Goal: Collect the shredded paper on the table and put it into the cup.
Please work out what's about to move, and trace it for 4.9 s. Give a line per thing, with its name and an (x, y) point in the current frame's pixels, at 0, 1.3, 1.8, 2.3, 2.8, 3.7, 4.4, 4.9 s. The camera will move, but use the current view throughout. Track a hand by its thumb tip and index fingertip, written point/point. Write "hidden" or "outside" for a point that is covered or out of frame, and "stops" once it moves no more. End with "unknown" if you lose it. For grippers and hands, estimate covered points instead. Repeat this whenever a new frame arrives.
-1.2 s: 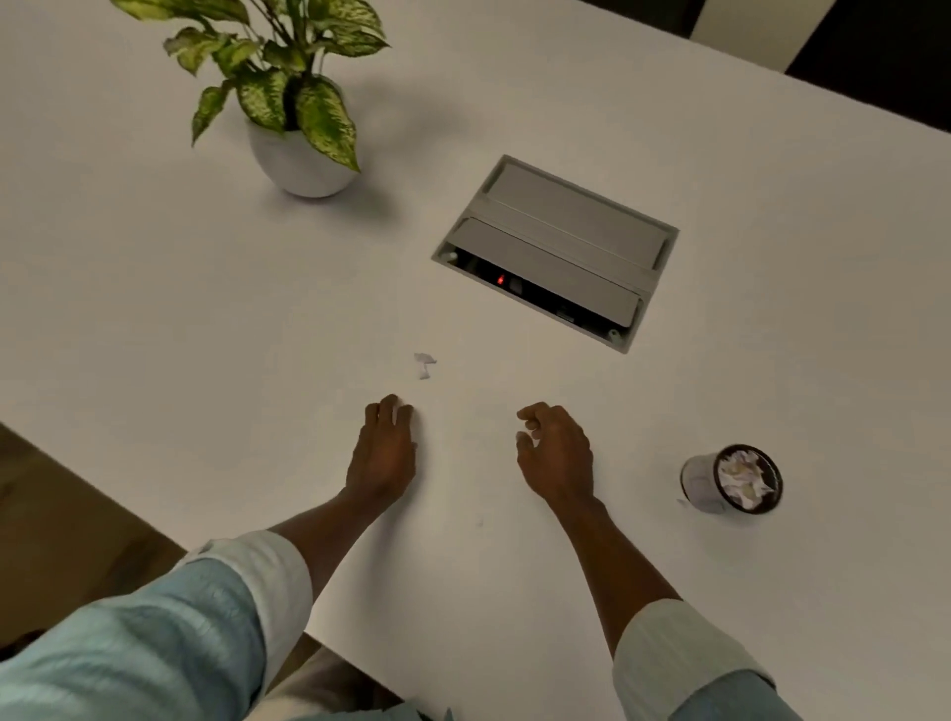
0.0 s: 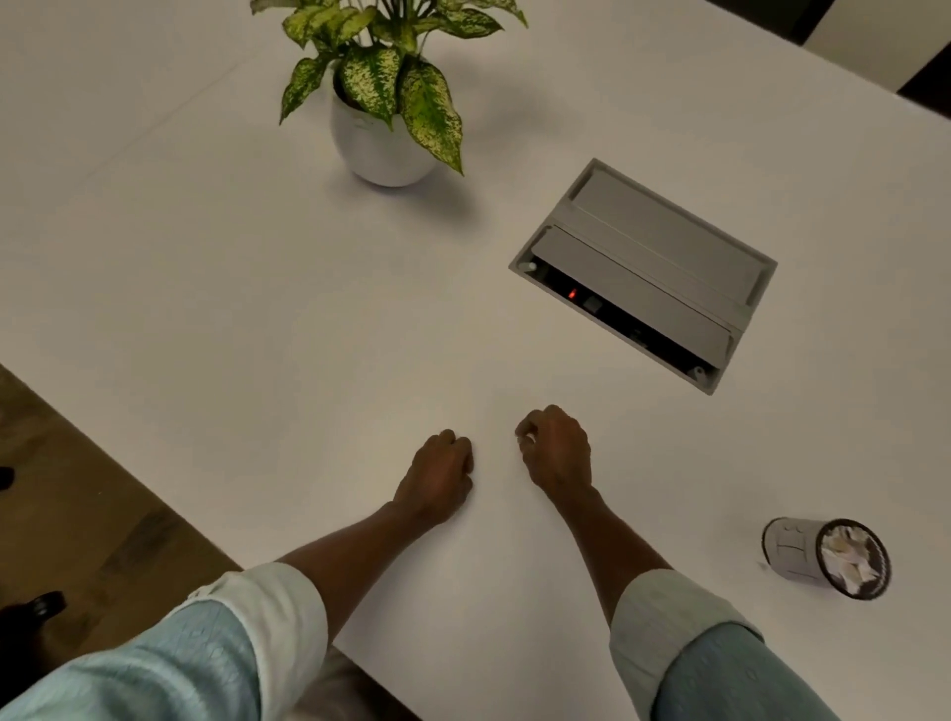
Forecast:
crumpled white paper scrap: (528, 436) (894, 574) hidden hidden hidden hidden hidden hidden
small white paper shred: (762, 565) (762, 565) (762, 565) hidden hidden (864, 526) hidden hidden
left hand: (453, 476)/(461, 471) (665, 524)/(670, 520) (635, 540)/(633, 436) (598, 536)/(633, 442) (587, 534)/(631, 442) (589, 533)/(632, 441) (587, 529)/(631, 441) (597, 523)/(631, 441)
right hand: (532, 439)/(521, 437) (879, 573)/(887, 572) (887, 564)/(893, 553) (763, 584)/(767, 574) (766, 585)/(772, 572) (876, 547)/(873, 534) (536, 567)/(549, 544) (580, 588)/(584, 574)

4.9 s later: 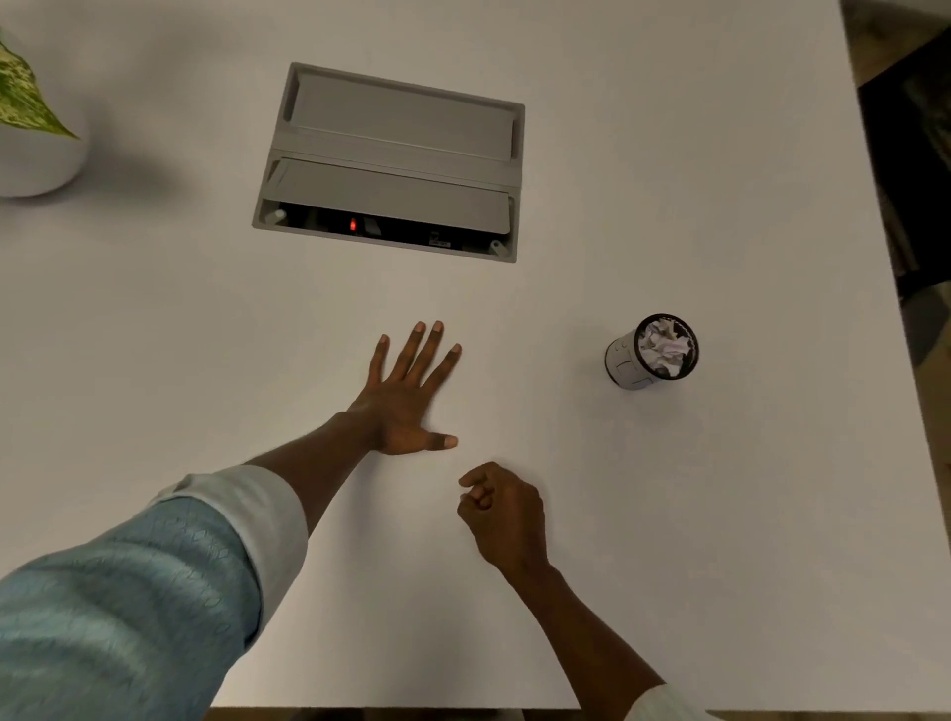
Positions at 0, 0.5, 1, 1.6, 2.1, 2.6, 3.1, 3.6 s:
white cup with black rim: (651, 352) (651, 352) (651, 352) (651, 352) (651, 352) (651, 352) (649, 353) (622, 332)
right hand: (468, 504)/(464, 490) (683, 334)/(684, 328) (673, 341)/(697, 318) (614, 373)/(659, 330) (627, 366)/(666, 337) (617, 368)/(651, 345) (627, 374)/(686, 325) (612, 351)/(652, 297)

